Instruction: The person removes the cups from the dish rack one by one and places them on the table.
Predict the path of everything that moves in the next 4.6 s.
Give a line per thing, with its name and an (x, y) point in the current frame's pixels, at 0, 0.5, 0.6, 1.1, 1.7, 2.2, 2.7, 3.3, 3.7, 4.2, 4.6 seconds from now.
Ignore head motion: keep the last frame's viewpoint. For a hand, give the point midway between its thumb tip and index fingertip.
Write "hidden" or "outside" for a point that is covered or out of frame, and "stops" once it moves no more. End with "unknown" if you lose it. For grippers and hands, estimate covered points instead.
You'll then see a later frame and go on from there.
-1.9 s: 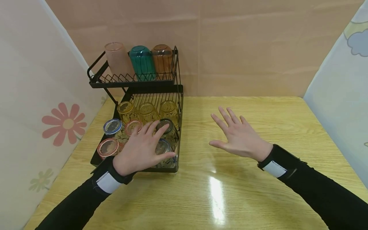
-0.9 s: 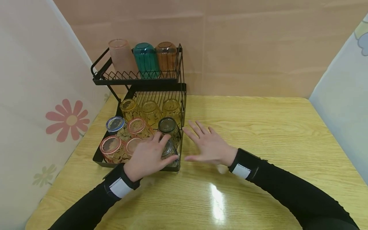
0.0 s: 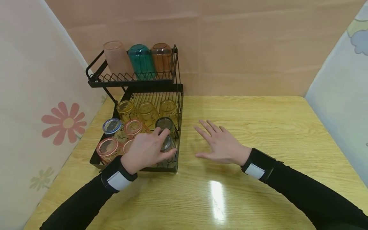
clear blue-tinted glass cup: (166, 152) (170, 142) (175, 139) (201, 130) (238, 119) (245, 124) (236, 131) (224, 125) (211, 115) (204, 110) (202, 107)
left hand: (173, 143) (176, 134) (179, 131) (202, 122) (235, 120) (246, 127) (228, 141) (196, 141) (183, 127) (176, 116) unknown
right hand: (198, 141) (219, 135) (223, 132) (240, 124) (258, 115) (261, 114) (251, 118) (227, 115) (211, 108) (204, 103) (201, 100)

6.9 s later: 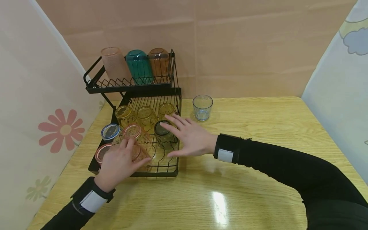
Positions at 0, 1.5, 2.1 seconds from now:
pink transparent glass cup: (137, 157) (127, 141) hidden
left hand: (142, 153) (126, 132) unknown
right hand: (166, 139) (144, 136) unknown

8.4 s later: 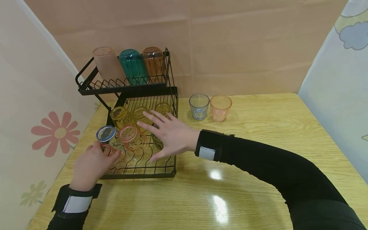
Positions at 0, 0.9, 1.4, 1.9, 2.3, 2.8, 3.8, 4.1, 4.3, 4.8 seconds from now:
pink transparent glass cup: (109, 158) (107, 148) (131, 133) (175, 119) (199, 110) (213, 118) (219, 131) (232, 124) (237, 120) (240, 111)
left hand: (109, 152) (104, 137) (133, 126) (174, 108) (198, 105) (215, 115) (202, 143) (185, 140) (178, 133) (171, 118)
right hand: (144, 142) (157, 132) (189, 120) (216, 106) (235, 105) (231, 106) (228, 119) (235, 116) (239, 112) (243, 102)

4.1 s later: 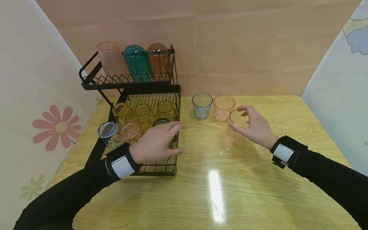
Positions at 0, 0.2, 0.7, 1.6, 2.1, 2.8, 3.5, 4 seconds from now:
pink transparent glass cup: (237, 125) (242, 120) (245, 111) stops
dark smoky glass cup: (162, 123) (162, 123) (162, 123) (162, 123) (162, 123) (166, 131) (164, 127) (153, 123)
left hand: (188, 139) (181, 132) (174, 116) (172, 112) (174, 124) (176, 124) (172, 121) (162, 113)
right hand: (239, 117) (243, 113) (247, 103) (239, 93) (230, 94) unknown

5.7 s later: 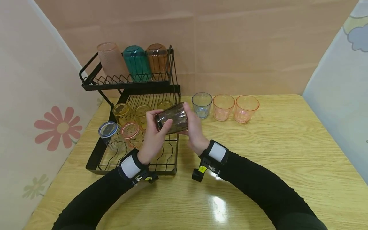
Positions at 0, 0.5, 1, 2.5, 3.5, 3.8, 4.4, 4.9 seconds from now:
dark smoky glass cup: (172, 119) (197, 122) (227, 122) (268, 111) (264, 111) stops
left hand: (168, 115) (179, 132) (173, 142) (142, 115) (134, 116) (139, 120) (142, 127) (142, 130)
right hand: (184, 107) (205, 107) (230, 112) (273, 105) (252, 80) (232, 80) (199, 101) (186, 116)

